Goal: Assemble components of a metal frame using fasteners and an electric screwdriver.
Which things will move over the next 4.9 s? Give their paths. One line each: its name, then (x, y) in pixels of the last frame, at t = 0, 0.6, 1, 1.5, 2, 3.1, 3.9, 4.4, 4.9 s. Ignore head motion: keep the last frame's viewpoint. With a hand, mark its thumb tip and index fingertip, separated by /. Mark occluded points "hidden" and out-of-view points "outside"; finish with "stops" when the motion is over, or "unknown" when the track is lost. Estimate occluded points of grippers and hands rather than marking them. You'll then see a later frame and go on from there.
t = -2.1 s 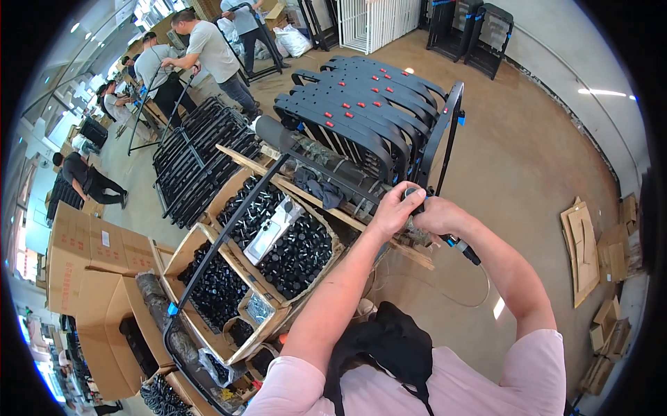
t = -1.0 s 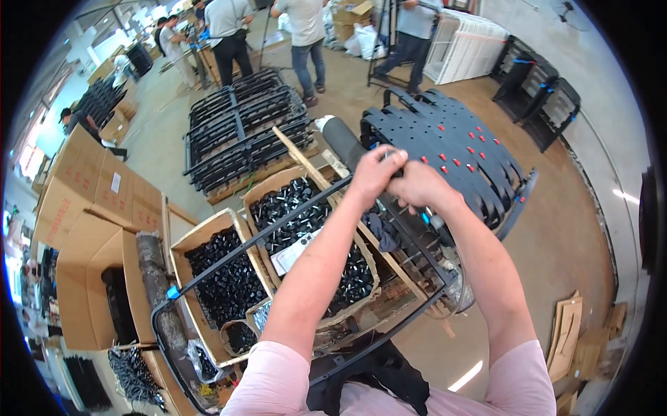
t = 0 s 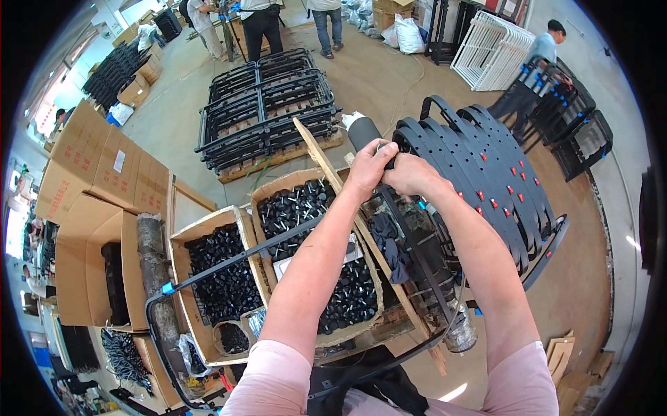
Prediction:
black pneumatic drill with air hose: (390, 164) (389, 160) (387, 163) (384, 166) (386, 158) (231, 235) (241, 237) (234, 235) (266, 307)
left hand: (394, 144)/(396, 150) (392, 141)/(396, 148) (390, 145)/(393, 150) (390, 144)/(393, 149) (389, 136)/(389, 143) (222, 213)/(233, 217) (229, 220)/(240, 218) (223, 217)/(235, 217) (263, 291)/(273, 286)
right hand: (390, 181)/(400, 189) (387, 178)/(397, 187) (385, 181)/(394, 189) (386, 184)/(389, 187) (380, 177)/(384, 180) (230, 251)/(249, 253) (246, 253)/(257, 256) (242, 253)/(248, 253) (270, 326)/(287, 328)

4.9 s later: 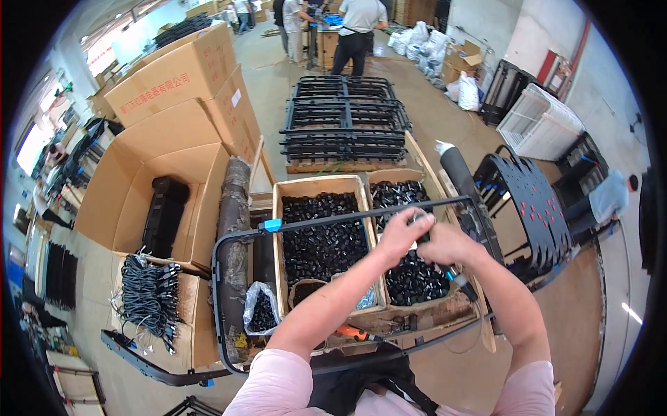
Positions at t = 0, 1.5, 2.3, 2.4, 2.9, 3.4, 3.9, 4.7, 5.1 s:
black pneumatic drill with air hose: (423, 236) (419, 356) (429, 353) (435, 355) (353, 348) (284, 283) (286, 278) (282, 270) (283, 272)
left hand: (431, 219)/(431, 221) (424, 344)/(427, 344) (437, 343)/(437, 340) (442, 343)/(444, 341) (345, 323)/(351, 331) (277, 262)/(277, 274) (279, 259)/(279, 271) (279, 252)/(271, 261) (284, 252)/(268, 263)
right hand: (424, 252)/(432, 258) (418, 366)/(424, 358) (424, 369)/(426, 359) (429, 370)/(433, 360) (371, 364)/(369, 338) (293, 296)/(290, 274) (293, 292)/(293, 270) (284, 287)/(289, 258) (286, 287)/(286, 270)

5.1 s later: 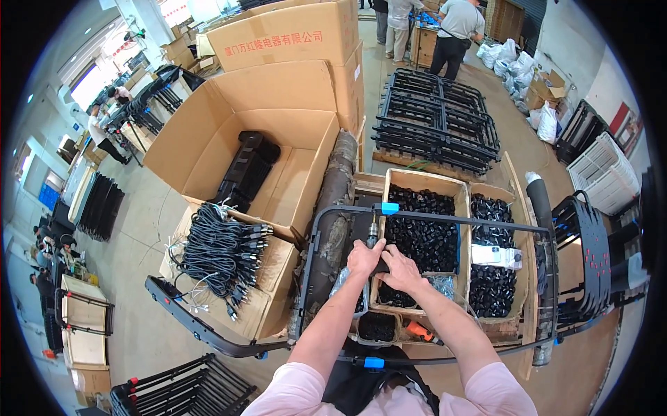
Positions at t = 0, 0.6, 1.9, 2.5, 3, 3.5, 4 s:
black pneumatic drill with air hose: (377, 260) (377, 263) (390, 260) (390, 258) (390, 261) (390, 267) (394, 337)
left hand: (384, 241)/(361, 247) (381, 246)/(361, 251) (393, 246)/(372, 246) (394, 241)/(373, 241) (395, 245)/(374, 244) (396, 249)/(375, 248) (400, 320)/(395, 324)
right hand: (379, 276)/(383, 259) (379, 282)/(384, 263) (393, 278)/(399, 252) (393, 274)/(397, 252) (394, 278)/(396, 259) (393, 283)/(394, 261) (396, 360)/(404, 338)

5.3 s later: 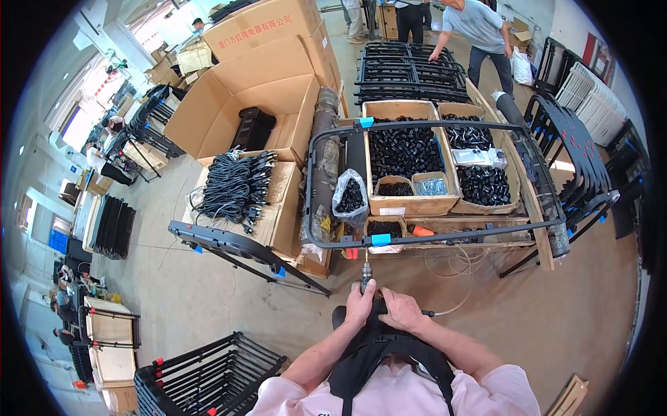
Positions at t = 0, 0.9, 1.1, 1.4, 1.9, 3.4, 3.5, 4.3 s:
black pneumatic drill with air hose: (373, 295) (374, 290) (374, 291) (374, 294) (385, 303) (368, 291) (374, 288) (372, 295)
left hand: (371, 282)/(371, 290) (373, 274)/(370, 283) (374, 276)/(372, 284) (373, 279)/(372, 287) (385, 286)/(383, 294) (373, 273)/(373, 278) (375, 270)/(375, 276) (376, 275)/(376, 283)
right hand: (382, 318)/(385, 290) (380, 311)/(382, 291) (381, 312)/(383, 294) (382, 314)/(384, 297) (392, 321)/(396, 299) (384, 310)/(389, 280) (385, 308)/(391, 275) (386, 311)/(384, 291)

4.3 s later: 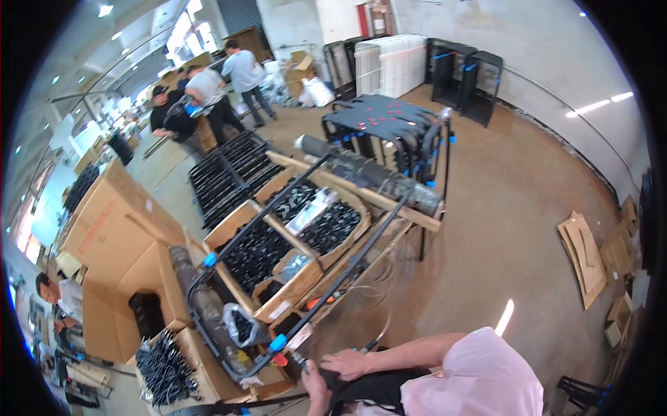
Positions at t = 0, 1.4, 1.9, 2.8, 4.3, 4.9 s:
black pneumatic drill with air hose: (324, 374) (388, 245) stops
left hand: (310, 360)/(317, 365) (343, 256)/(347, 263) (349, 238)/(344, 241) (353, 237)/(345, 237) outside outside
right hand: (341, 377)/(325, 366) (396, 252)/(398, 238) (395, 252)/(395, 238) (353, 264)/(343, 257) (189, 409)/(176, 405) (192, 413)/(172, 402)

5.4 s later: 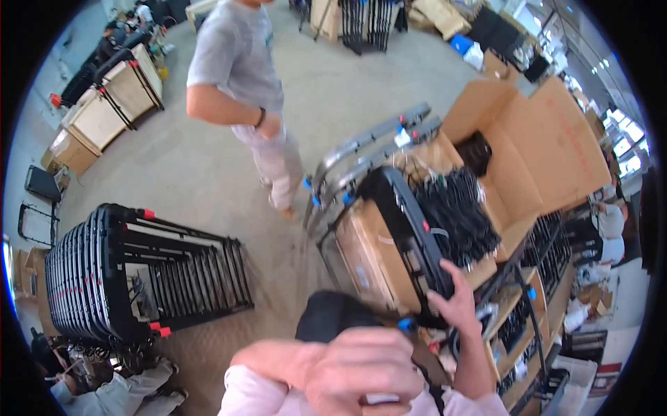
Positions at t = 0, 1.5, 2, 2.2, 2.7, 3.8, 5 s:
left hand: outside (478, 391)/(479, 387) (486, 397)/(486, 392) (487, 397)/(488, 393) (493, 393)/(494, 391) (543, 370)/(544, 367) (543, 368)/(543, 370)
right hand: (432, 304)/(445, 271) (499, 402)/(500, 400) (497, 399)/(498, 397) (500, 392)/(500, 390) (489, 394)/(490, 392) outside/(503, 414) outside

